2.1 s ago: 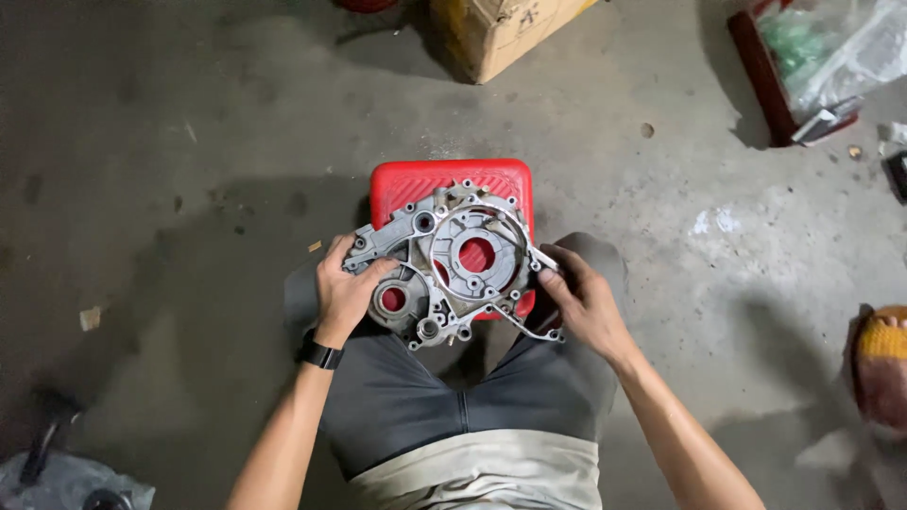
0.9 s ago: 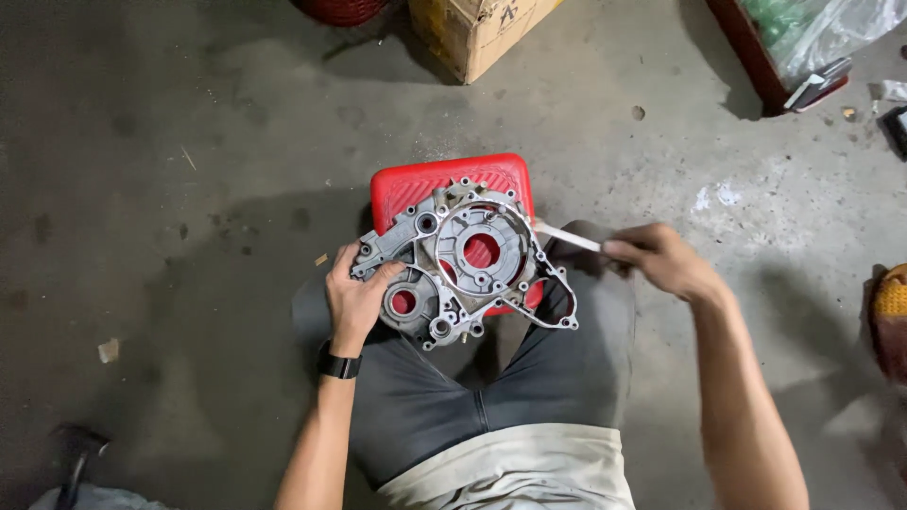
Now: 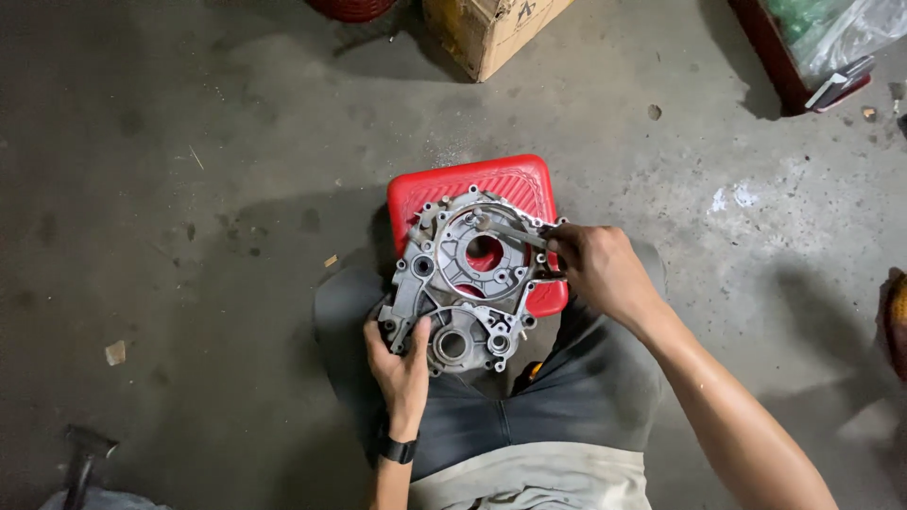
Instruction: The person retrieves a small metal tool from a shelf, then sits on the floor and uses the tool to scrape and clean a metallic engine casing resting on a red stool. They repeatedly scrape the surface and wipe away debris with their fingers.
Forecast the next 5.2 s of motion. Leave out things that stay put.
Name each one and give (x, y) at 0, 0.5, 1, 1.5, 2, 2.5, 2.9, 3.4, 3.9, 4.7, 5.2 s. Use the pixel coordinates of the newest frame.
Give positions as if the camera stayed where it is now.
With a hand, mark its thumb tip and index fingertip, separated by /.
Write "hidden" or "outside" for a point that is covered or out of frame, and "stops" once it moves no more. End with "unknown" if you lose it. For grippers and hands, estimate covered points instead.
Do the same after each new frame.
silver metal engine casing: (465, 280) (465, 292) (473, 299) (475, 297) (476, 296) (466, 294) (467, 287) (466, 287) (467, 280) (461, 254) (452, 263)
small steel wrench: (522, 235) (518, 233) (519, 226) (533, 230) (529, 229) (536, 250) (493, 249) (493, 250) (496, 245) (475, 221) (557, 202)
left hand: (423, 322)/(389, 305) (426, 320)/(391, 290) (432, 311)/(408, 276) (430, 304)/(408, 273) (434, 305)/(412, 270) (424, 302)/(403, 271) (428, 303)/(407, 276) (429, 300)/(401, 273) (429, 291)/(407, 266) (427, 269)/(403, 252) (417, 278)/(384, 260)
right hand: (554, 246)/(554, 247) (548, 225)/(546, 213) (549, 209)/(549, 204) (544, 237)/(564, 219) (547, 242)/(561, 223) (554, 267)/(566, 258) (509, 268)/(524, 265) (503, 286)/(516, 269) (485, 327)/(528, 260) (476, 293)/(509, 249) (575, 226)/(576, 228)

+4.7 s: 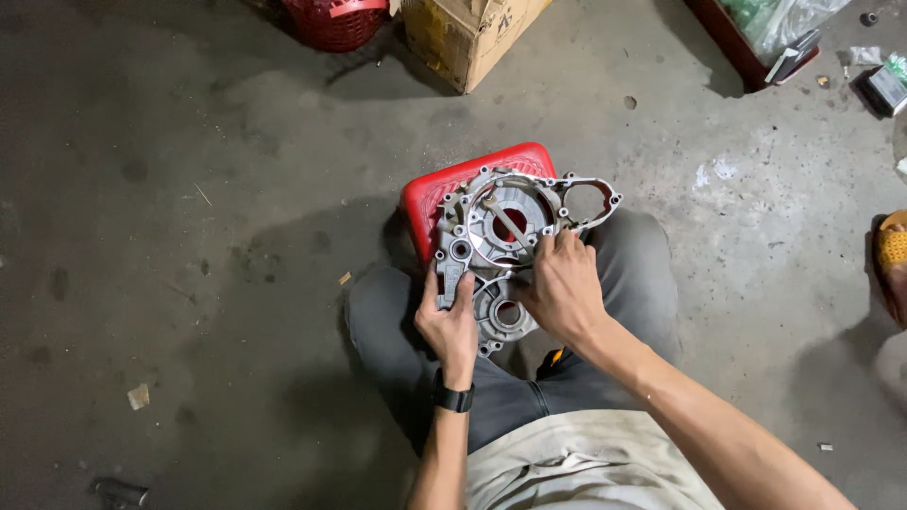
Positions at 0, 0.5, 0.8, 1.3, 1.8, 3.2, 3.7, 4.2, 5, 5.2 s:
silver metal engine casing: (499, 261) (491, 269) (501, 251) (517, 245) (517, 245) (516, 257) (517, 260) (513, 262) (509, 245) (506, 243)
small steel wrench: (512, 227) (591, 206) (618, 187) (602, 187) (566, 164) (598, 172) (551, 198) (577, 200) stops
left hand: (467, 275)/(441, 260) (459, 284)/(424, 268) (443, 255)/(420, 241) (489, 244)/(436, 213) (482, 240)/(443, 214) (527, 337)/(501, 309) (579, 306)/(497, 224) (559, 317)/(510, 248) (559, 289)/(508, 233) (551, 288)/(506, 232)
right hand: (515, 298)/(547, 253) (610, 229)/(610, 232) (642, 228)/(635, 243) (641, 171)/(637, 185) (587, 144)/(586, 150) (629, 169)/(621, 164) (570, 193)/(570, 202) (598, 238)/(590, 189) (606, 234)/(602, 202) (600, 230)/(598, 201)

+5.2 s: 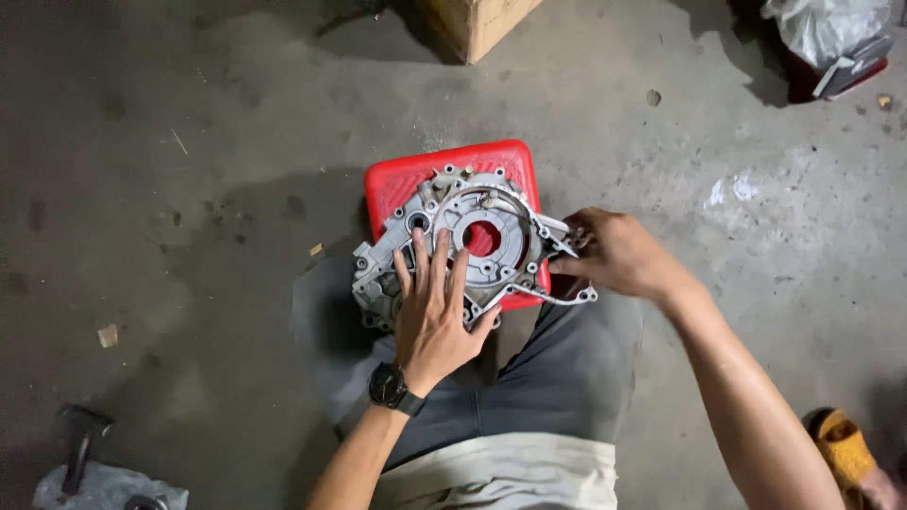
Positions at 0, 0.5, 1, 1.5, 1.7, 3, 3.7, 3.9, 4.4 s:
silver metal engine casing: (456, 255) (453, 254) (448, 263) (443, 263) (442, 261) (443, 256) (435, 257) (435, 258) (428, 255)
small steel wrench: (553, 224) (626, 180) (544, 200) (507, 191) (519, 192) (535, 226) (528, 220) (527, 220) (521, 197)
left hand: (494, 310)/(458, 245) (487, 312)/(459, 255) (484, 317)/(455, 262) (482, 317)/(452, 260) (482, 313)/(450, 255) (479, 307)/(449, 248) (471, 311)/(442, 254) (473, 309)/(441, 252) (473, 305)/(434, 250)
right hand: (561, 263)/(570, 233) (641, 219)/(630, 221) (574, 196)/(570, 191) (524, 189)/(519, 181) (534, 209)/(534, 184) (551, 259)/(560, 230) (543, 255)/(545, 222) (539, 252)/(545, 221) (549, 195)/(554, 209)

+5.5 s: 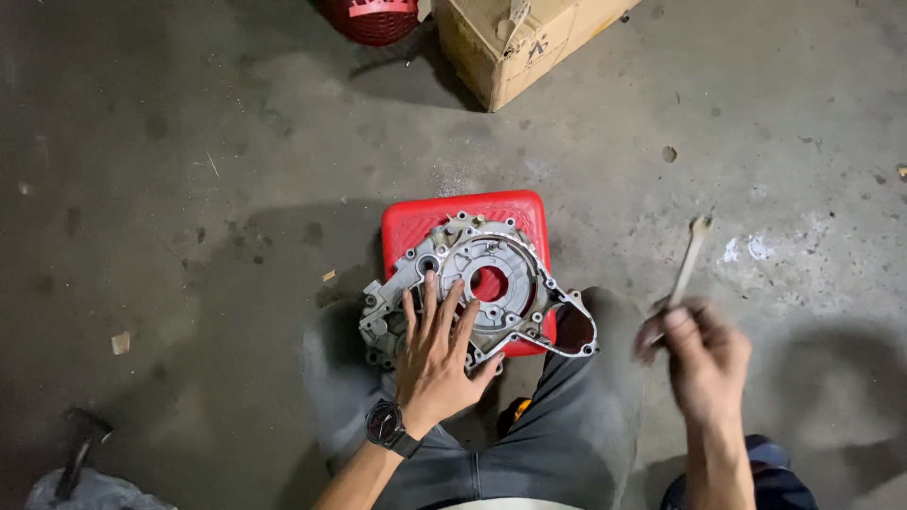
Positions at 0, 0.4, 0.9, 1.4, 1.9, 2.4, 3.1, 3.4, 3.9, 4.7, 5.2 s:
silver metal engine casing: (465, 299) (471, 299) (474, 295) (474, 294) (473, 295) (473, 296) (466, 293) (473, 290) (472, 270) (468, 249) (463, 244)
small steel wrench: (687, 265) (524, 306) (521, 289) (529, 298) (547, 289) (550, 294) (514, 309) (510, 288) (555, 249) (631, 188) (567, 206)
left hand: (496, 358)/(475, 295) (497, 358)/(482, 295) (497, 356)/(487, 290) (496, 358)/(483, 291) (494, 360)/(478, 286) (490, 360)/(481, 290) (464, 343)/(453, 296) (410, 298)/(397, 269) (400, 278)/(390, 253) (481, 194)/(484, 186) (480, 185)/(478, 175)
right hand: (660, 317)/(645, 314) (535, 335)/(528, 346) (525, 314)/(520, 324) (533, 349)/(581, 283) (570, 333)/(576, 299) (570, 327)/(578, 329) (510, 347)/(503, 354) (503, 319)/(490, 320) (581, 271)/(572, 272) (597, 183)/(596, 184) (537, 217)/(552, 208)

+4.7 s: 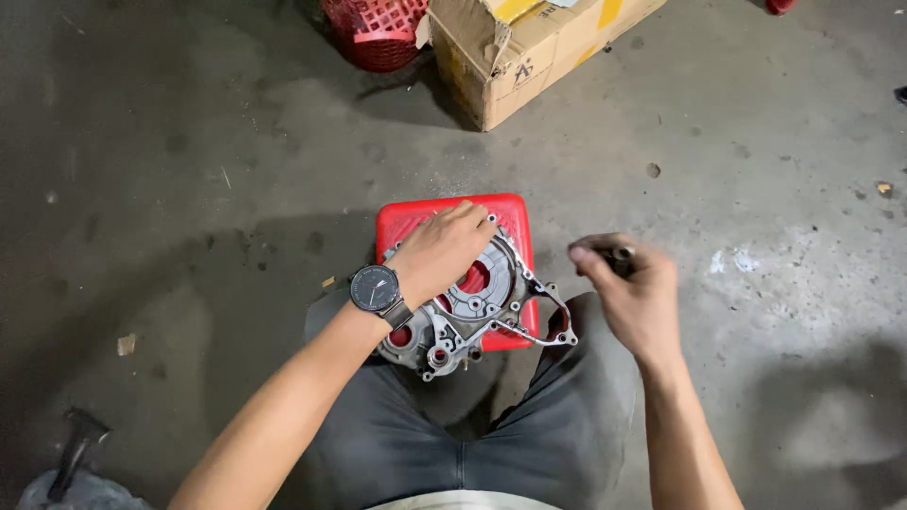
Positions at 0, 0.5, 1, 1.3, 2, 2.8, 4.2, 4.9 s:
small steel wrench: (618, 255) (557, 262) (536, 243) (535, 238) (541, 239) (540, 241) stops
left hand: (474, 244)/(477, 237) (473, 235)/(472, 226) (476, 236)/(471, 229) (484, 237)/(477, 233) (488, 237)/(480, 239) (490, 237)/(486, 232) (490, 234)/(482, 229) (499, 248)/(499, 237)
right hand: (585, 247)/(585, 247) (527, 270)/(542, 262) (513, 260)/(532, 253) (515, 258)/(532, 250) (519, 257)/(538, 251) (520, 259)/(536, 253) (525, 259)/(539, 249) (529, 262)/(540, 253)

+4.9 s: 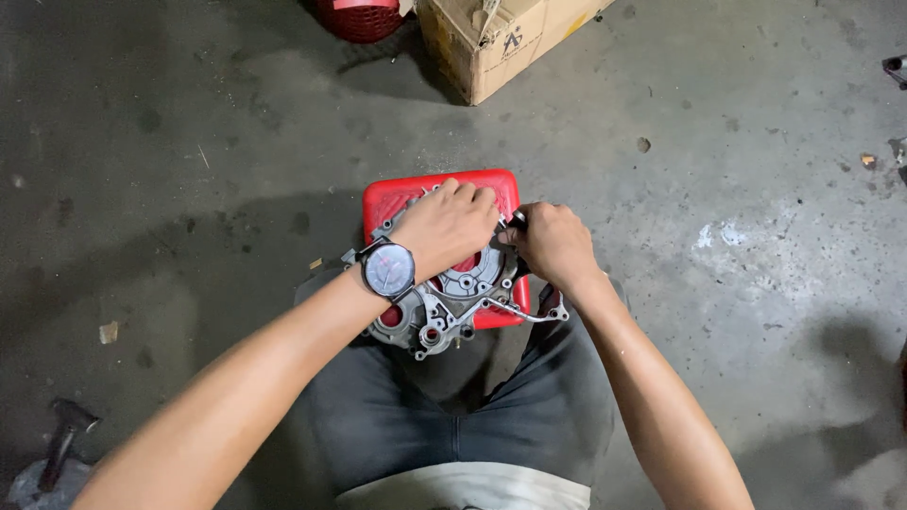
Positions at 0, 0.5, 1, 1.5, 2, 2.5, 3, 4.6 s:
silver metal engine casing: (448, 280) (446, 290) (455, 287) (450, 287) (451, 287) (447, 289) (436, 313) (450, 342)
small steel wrench: (519, 217) (518, 230) (533, 227) (531, 234) (533, 239) (614, 306) (567, 322) hidden
long metal bolt: hidden hidden hidden hidden hidden (353, 238) (365, 318) hidden
left hand: (474, 223)/(472, 212) (475, 235)/(472, 226) (488, 231)/(488, 220) (485, 232)/(485, 221) (469, 225)/(469, 213) (358, 276)/(363, 267) (383, 345)/(391, 349) unknown
right hand: (505, 234)/(516, 223) (505, 245)/(515, 234) (517, 246)/(526, 235) (513, 249)/(524, 237) (510, 254)/(527, 246) (516, 264)/(533, 254) (497, 312)/(492, 285) (551, 384)/(545, 370)

